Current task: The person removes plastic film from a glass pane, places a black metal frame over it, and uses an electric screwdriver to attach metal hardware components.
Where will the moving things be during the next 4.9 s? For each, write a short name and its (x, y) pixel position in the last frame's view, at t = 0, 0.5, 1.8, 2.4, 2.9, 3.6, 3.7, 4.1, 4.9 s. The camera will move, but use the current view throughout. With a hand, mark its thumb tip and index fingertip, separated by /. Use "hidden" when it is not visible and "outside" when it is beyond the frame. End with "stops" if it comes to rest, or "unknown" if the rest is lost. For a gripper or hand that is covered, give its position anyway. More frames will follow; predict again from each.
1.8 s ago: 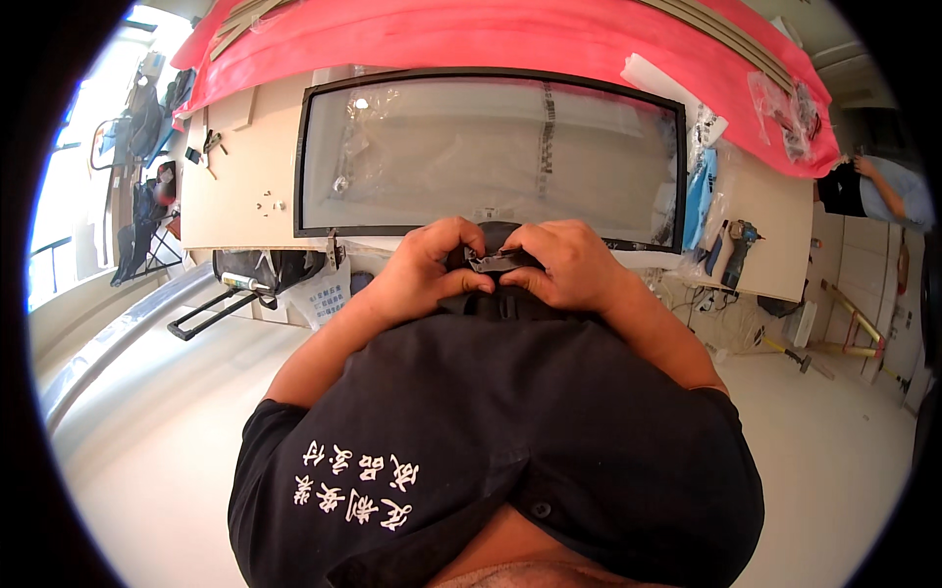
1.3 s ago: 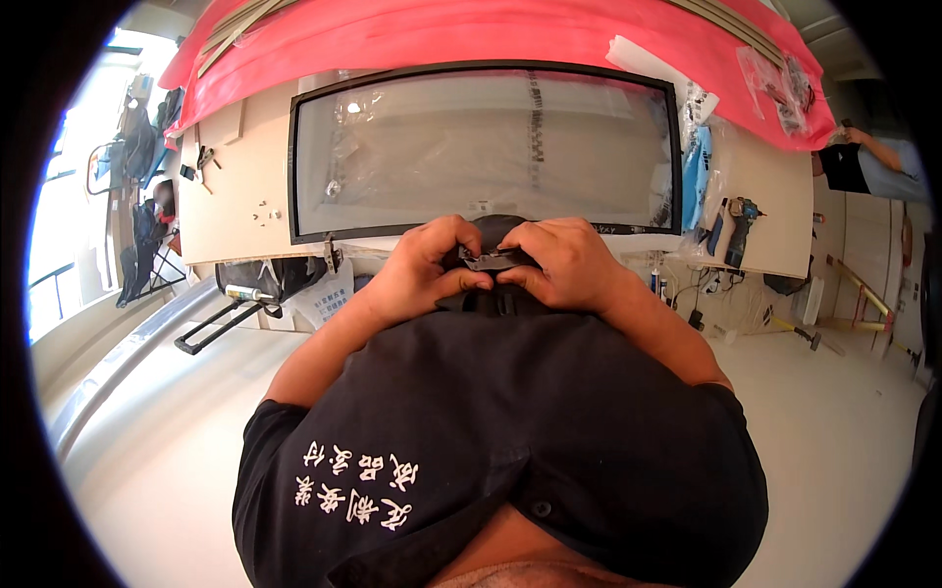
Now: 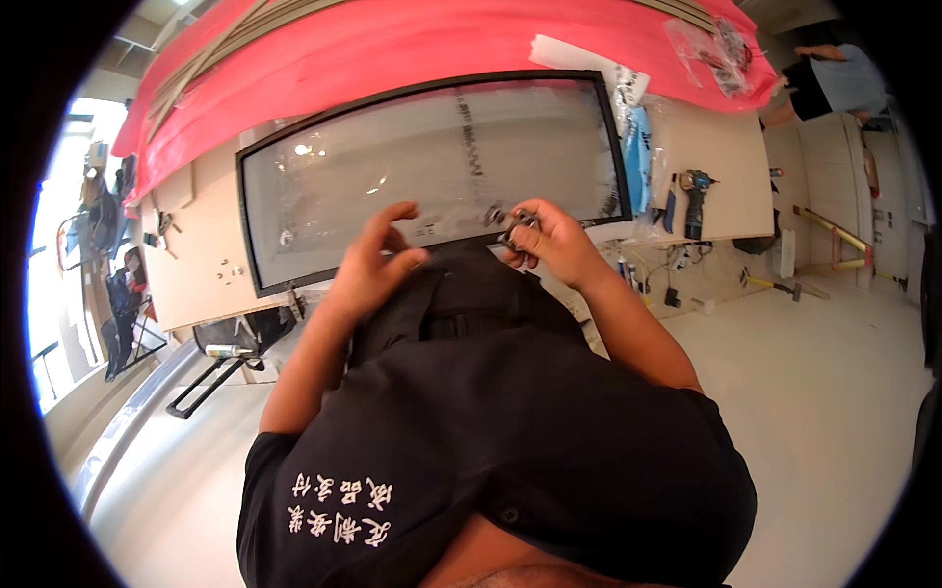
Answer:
metal cabinet hinge: (514, 225) (602, 216) (596, 215) stops
left hand: (419, 259)/(410, 213) (394, 293)/(394, 266) (401, 305)/(401, 265) (402, 304)/(400, 264) (403, 296)/(403, 263) (455, 258)/(454, 246) stops
right hand: (519, 231)/(516, 218) (607, 208)/(602, 215) (596, 204)/(596, 216) (592, 207)/(601, 220) (589, 207)/(611, 210) (589, 208)/(610, 213) (588, 211)/(608, 213) stops

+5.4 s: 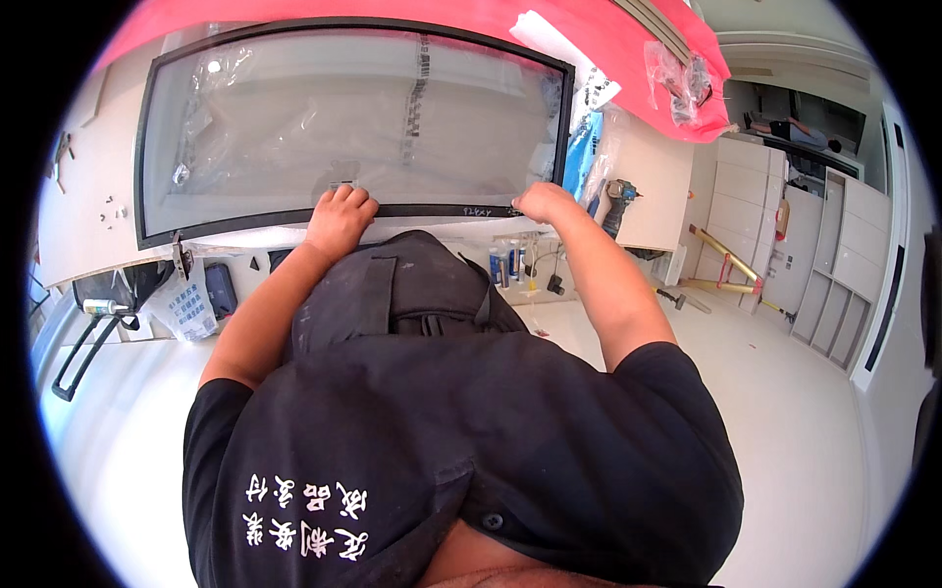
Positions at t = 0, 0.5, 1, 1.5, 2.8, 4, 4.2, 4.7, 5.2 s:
metal cabinet hinge: (517, 207) (515, 211) (516, 222) (508, 234) (501, 217) (511, 241) stops
small clear plastic screw bag: (125, 212) (125, 212) (125, 212) (125, 212) (125, 212) (121, 203) (123, 217) (163, 229) (166, 227)
left hand: (369, 221)/(369, 211) (369, 221)/(369, 210) (366, 225)/(367, 209) (362, 227)/(362, 210) (142, 227)/(143, 224) (119, 197)/(129, 198) (136, 218)/(143, 214) (166, 218)/(170, 218) (169, 215)/(174, 220)
right hand: (519, 204)/(530, 203) (517, 209)/(523, 208) (514, 231)/(525, 221) (503, 243)/(520, 231) (499, 220)/(505, 206) (162, 225)/(166, 191) (128, 236)/(136, 218) (166, 241)/(172, 227) (167, 226)/(178, 221)

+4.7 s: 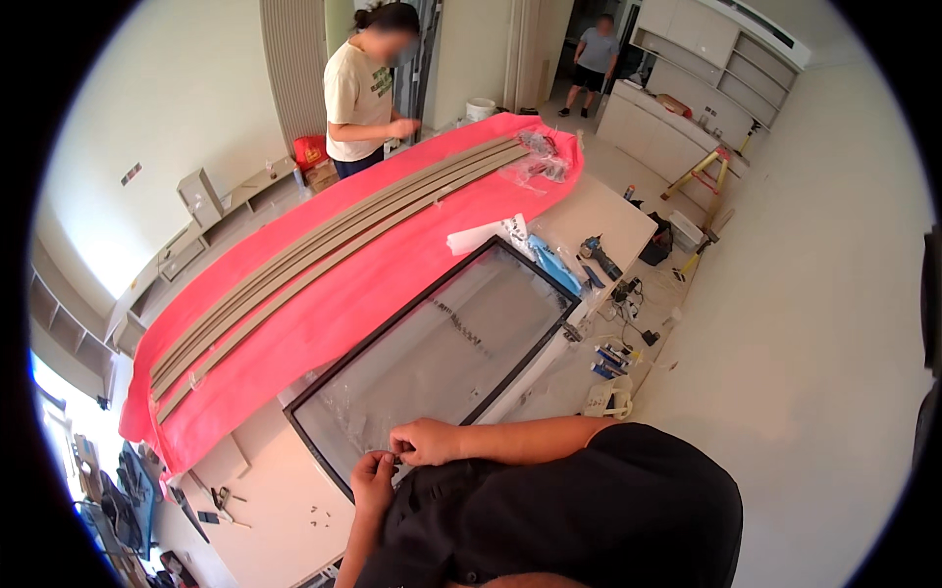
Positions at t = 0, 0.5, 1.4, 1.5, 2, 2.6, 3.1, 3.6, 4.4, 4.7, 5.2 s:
left hand: (390, 457)/(393, 459) (393, 452)/(397, 455) (394, 444)/(398, 447) (395, 446)/(400, 450) (402, 454)/(406, 462) (399, 456)/(405, 459) (402, 452)/(404, 455) (398, 444)/(400, 451) (404, 458)/(398, 442) (409, 457)/(406, 436) (394, 447)/(400, 442)
right hand: (403, 460)/(401, 452) (399, 450)/(403, 448) (399, 439)/(401, 443) (400, 444)/(402, 444) (409, 464)/(404, 453) (414, 439)/(411, 434) (409, 453)/(406, 445) (403, 455)/(412, 452) (410, 450)/(412, 452) (408, 448)/(412, 439) (410, 450)/(412, 440)

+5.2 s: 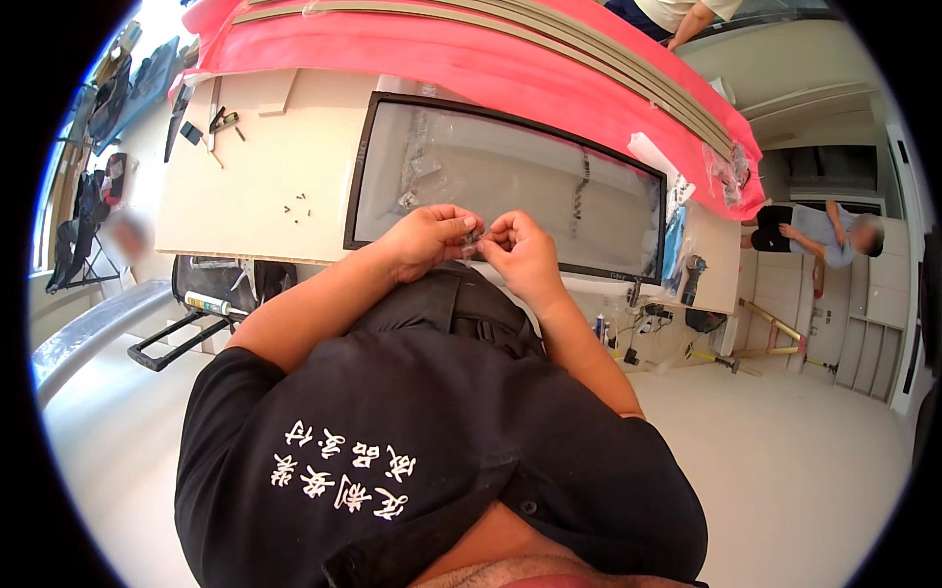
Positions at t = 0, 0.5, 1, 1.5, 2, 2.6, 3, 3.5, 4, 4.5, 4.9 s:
small clear plastic screw bag: (477, 237) (475, 235) (472, 241) (528, 242) (547, 303) (569, 315) (565, 315) (565, 313) hidden hidden hidden
handful of small dark screws: hidden hidden (457, 240) (447, 224) (349, 223) (277, 214) (286, 204) stops
left hand: (472, 222)/(479, 224) (462, 202)/(474, 215) (472, 218)/(474, 224) (431, 181)/(470, 192) (349, 210)/(357, 196) (251, 210)/(269, 198) (248, 209)/(260, 200) (264, 220)/(262, 215) (268, 209)/(268, 209) (278, 221)/(275, 220) (268, 219)/(271, 215)
right hand: (481, 240)/(493, 234) (486, 240)/(499, 235) (483, 238)/(494, 235) (534, 248)/(544, 245) (549, 307)/(554, 305) (564, 326)/(568, 323) (563, 319)/(566, 317) (563, 328)/(566, 326) (571, 336)/(575, 333) (572, 335)/(574, 333) (567, 342)/(569, 339)

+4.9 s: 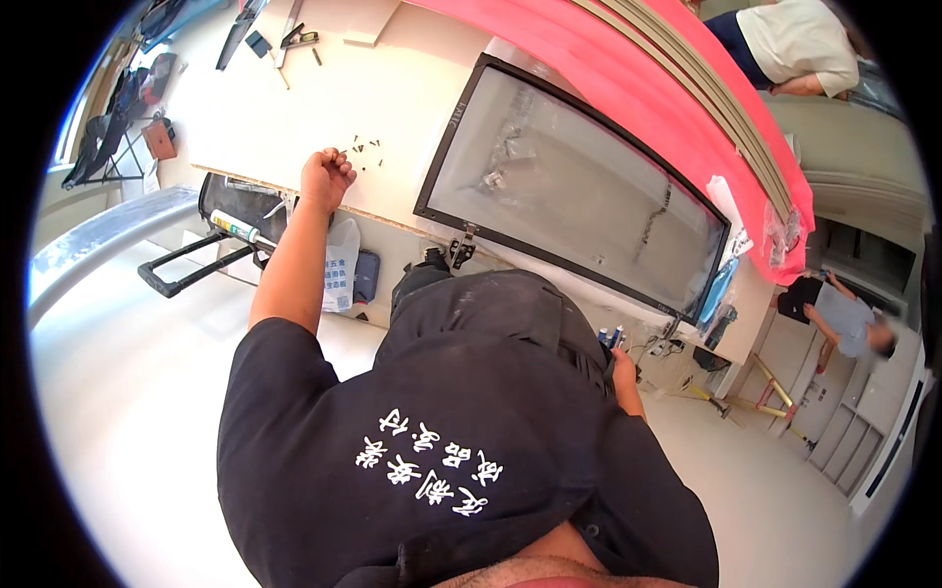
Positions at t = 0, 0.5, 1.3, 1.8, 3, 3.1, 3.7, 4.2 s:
small clear plastic screw bag: (493, 179) (493, 179) (580, 210) (643, 266) (671, 295) (673, 296) (678, 306) (684, 310)
left hand: (331, 158)/(336, 154) (474, 176)/(468, 172) (580, 218)/(569, 217) (634, 264)/(625, 261) (669, 286)/(658, 294) (671, 285)/(661, 294) (675, 290)/(668, 300) (678, 313)/(672, 306)
right hand: (601, 359)/(603, 357) (580, 357)/(582, 352) (604, 278)/(605, 267) (649, 269)/(642, 263) (671, 303)/(667, 298) (672, 303)/(668, 298) (679, 308)/(675, 307) (686, 307)/(681, 303)

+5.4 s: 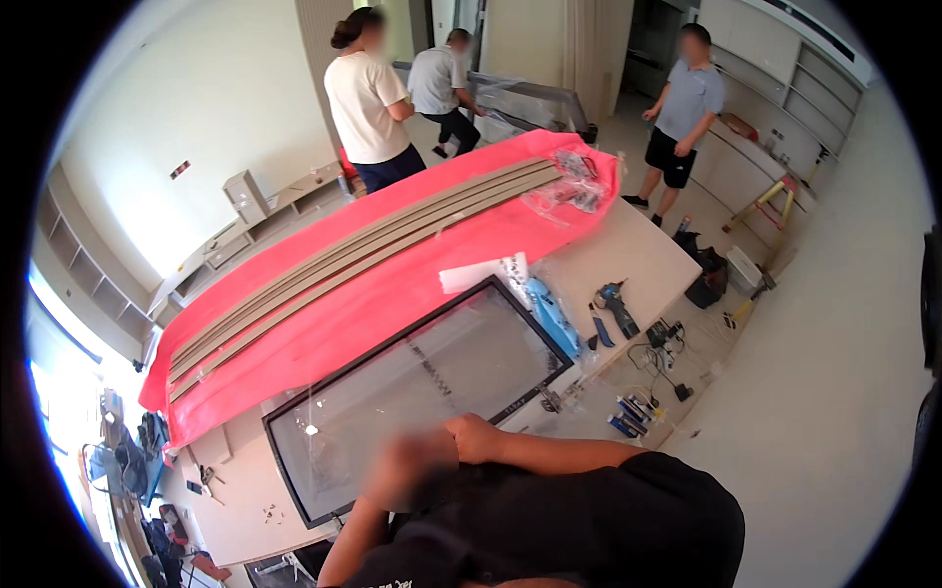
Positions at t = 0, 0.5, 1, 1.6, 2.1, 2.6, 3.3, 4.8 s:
small clear plastic screw bag: hidden hidden (428, 451) (431, 429) (441, 402) (453, 407) (421, 434) (388, 443)
left hand: (428, 450)/(425, 453) (407, 442)/(415, 450) (424, 454)/(423, 460) (422, 424)/(422, 430) (422, 421)/(423, 428) (392, 533)/(382, 534) (401, 427)/(419, 426) (380, 441)/(390, 442)
right hand: (435, 451)/(433, 444) (433, 447)/(434, 447) (434, 453)/(433, 450) (437, 427)/(442, 427) (447, 388)/(443, 388) (448, 396)/(446, 396) (424, 432)/(414, 426) (387, 441)/(391, 432)

